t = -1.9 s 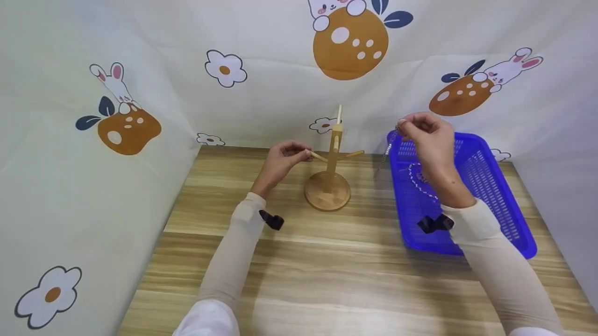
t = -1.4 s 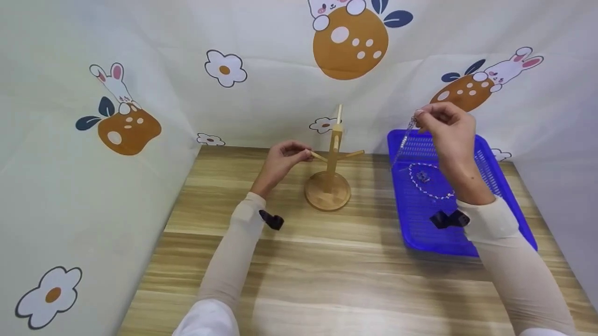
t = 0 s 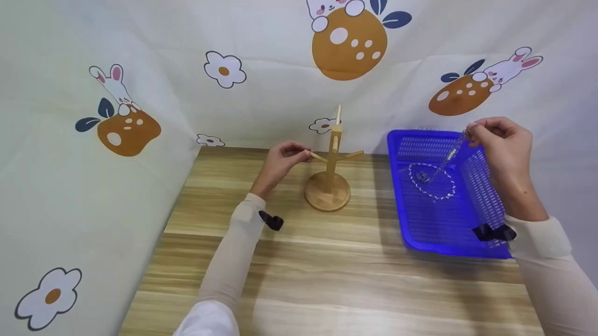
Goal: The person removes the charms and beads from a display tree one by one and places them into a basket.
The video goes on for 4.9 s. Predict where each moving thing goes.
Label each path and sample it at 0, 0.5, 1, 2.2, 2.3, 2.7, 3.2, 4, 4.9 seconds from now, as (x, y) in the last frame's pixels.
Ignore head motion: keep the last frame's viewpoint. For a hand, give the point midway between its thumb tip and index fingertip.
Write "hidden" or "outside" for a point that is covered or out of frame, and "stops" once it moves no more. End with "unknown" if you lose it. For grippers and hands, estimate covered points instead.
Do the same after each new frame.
silver chain with bar pendant: (450, 156) (447, 168) (435, 179) (419, 192) (418, 193) (414, 195) (411, 198) stops
right hand: (467, 128) (460, 144) (447, 160) (424, 179) (422, 179) (418, 183) (412, 192) (412, 188) (361, 152)

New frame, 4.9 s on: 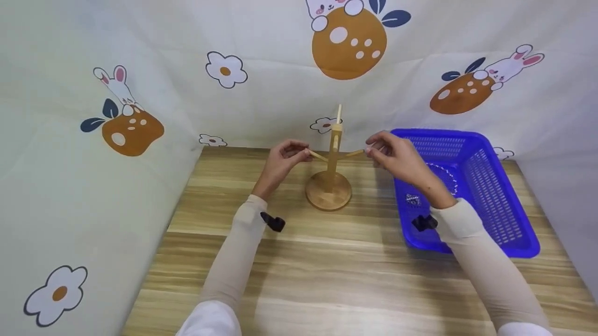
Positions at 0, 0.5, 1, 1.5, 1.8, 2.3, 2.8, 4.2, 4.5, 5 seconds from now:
left hand: (305, 152) (303, 152) (304, 149) (309, 143) (312, 140) (323, 137) (327, 137) (305, 130) stops
right hand: (362, 151) (353, 155) (353, 159) (352, 164) (346, 169) (336, 175) (333, 175) (338, 150) stops

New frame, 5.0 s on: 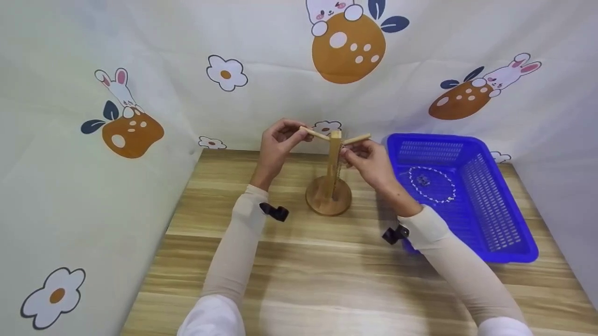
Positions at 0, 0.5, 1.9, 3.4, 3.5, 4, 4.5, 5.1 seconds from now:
silver chain with round pendant: (338, 172) (344, 170) (384, 163) (427, 147) (430, 147) (444, 151) (460, 159) (466, 169)
right hand: (340, 153) (350, 148) (395, 131) (447, 109) (450, 109) (467, 113) (484, 123) (493, 138)

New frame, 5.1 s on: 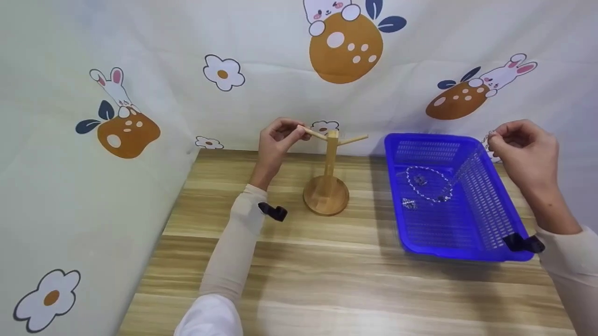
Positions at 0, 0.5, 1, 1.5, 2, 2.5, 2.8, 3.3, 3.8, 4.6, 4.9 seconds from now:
silver chain with round pendant: (463, 169) (460, 180) (457, 189) (453, 193) (448, 195) (444, 199) (441, 201) (437, 204) stops
right hand: (490, 138) (483, 154) (479, 165) (471, 173) (464, 176) (456, 179) (449, 183) (441, 192) (435, 201) (434, 203) (433, 197)

